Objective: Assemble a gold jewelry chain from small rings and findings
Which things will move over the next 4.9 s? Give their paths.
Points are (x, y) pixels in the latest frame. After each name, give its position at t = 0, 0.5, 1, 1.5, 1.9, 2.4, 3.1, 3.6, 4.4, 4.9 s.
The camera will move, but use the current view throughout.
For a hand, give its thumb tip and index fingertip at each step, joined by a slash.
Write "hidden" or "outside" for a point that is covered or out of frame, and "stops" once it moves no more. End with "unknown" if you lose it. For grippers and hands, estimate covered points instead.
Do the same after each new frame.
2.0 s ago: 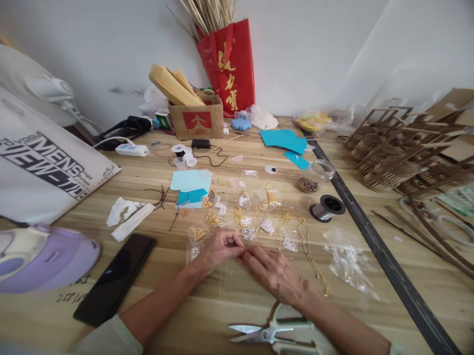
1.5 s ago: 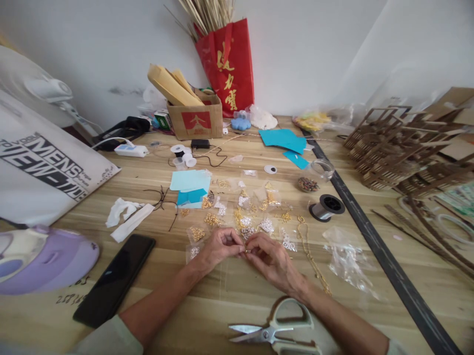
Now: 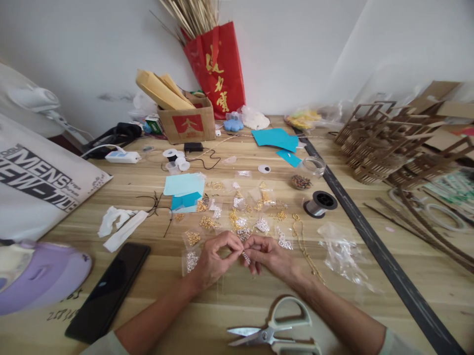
left hand: (244, 250)/(239, 257) (243, 250)/(241, 256) (242, 249)/(240, 255) (243, 250)/(241, 257) (242, 250)/(238, 254) (243, 251)/(240, 252) (247, 255)/(244, 248) (247, 254)/(246, 251) stops

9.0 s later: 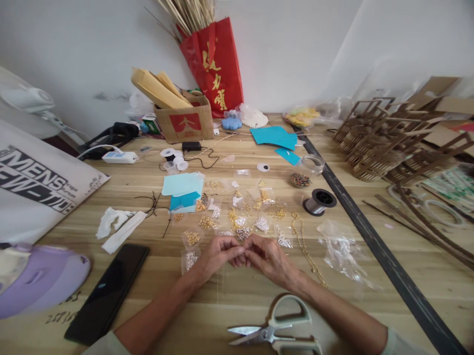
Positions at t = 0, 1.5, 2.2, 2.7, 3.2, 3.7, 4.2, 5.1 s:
right hand: (242, 252)/(244, 259) (245, 255)/(243, 259) (248, 259)/(240, 259) (247, 259)/(241, 258) (249, 261)/(238, 255) (247, 253)/(242, 255) stops

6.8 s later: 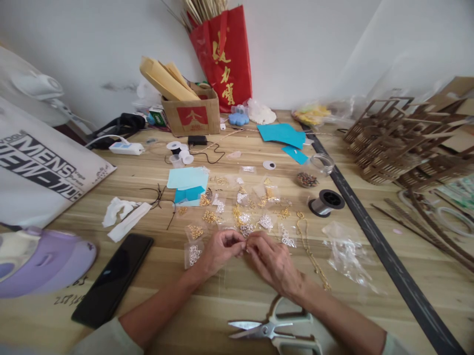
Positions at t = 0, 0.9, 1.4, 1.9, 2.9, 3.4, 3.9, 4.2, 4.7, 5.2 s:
left hand: (251, 247)/(245, 247) (246, 243)/(247, 247) (245, 243)/(248, 248) (245, 243)/(248, 248) (243, 237)/(242, 242) (246, 235)/(245, 242) (249, 245)/(248, 243) (248, 244)/(246, 243) (246, 246)/(245, 248) (246, 248)/(245, 250)
right hand: (251, 248)/(246, 249) (250, 242)/(249, 242) (248, 246)/(246, 247) (248, 245)/(249, 249) (253, 242)/(254, 245) (252, 240)/(254, 244) (251, 240)/(253, 246) (250, 240)/(252, 245) (252, 247)/(253, 254) (251, 246)/(255, 253)

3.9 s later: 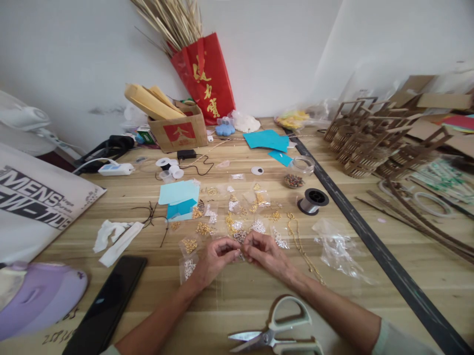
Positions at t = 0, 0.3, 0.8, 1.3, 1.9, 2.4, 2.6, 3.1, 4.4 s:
short beaded gold chain piece: (241, 255) (242, 254) (240, 257) (240, 258) (240, 256) hidden hidden hidden (246, 264)
left hand: (242, 253)/(241, 250) (241, 251)/(240, 251) (239, 254)/(240, 256) (240, 256)/(239, 258) (240, 256)/(239, 259) (239, 264)/(249, 261) (241, 261)/(249, 260) (244, 260)/(249, 260) (245, 257)/(247, 265)
right hand: (242, 248)/(246, 253) (241, 248)/(245, 253) (244, 255)/(246, 261) (244, 254)/(248, 260) (243, 256)/(244, 257) (242, 256)/(243, 257) (243, 257)/(243, 258) (244, 257)/(244, 258) (248, 240)/(249, 243)

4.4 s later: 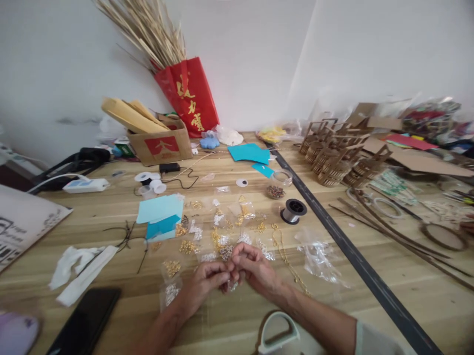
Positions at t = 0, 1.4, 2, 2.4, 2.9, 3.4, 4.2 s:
left hand: (231, 276)/(234, 285) (232, 279)/(233, 284) (234, 280)/(232, 283) (235, 280)/(232, 285) (235, 280)/(231, 285) (234, 281)/(233, 285) (235, 285)/(233, 288)

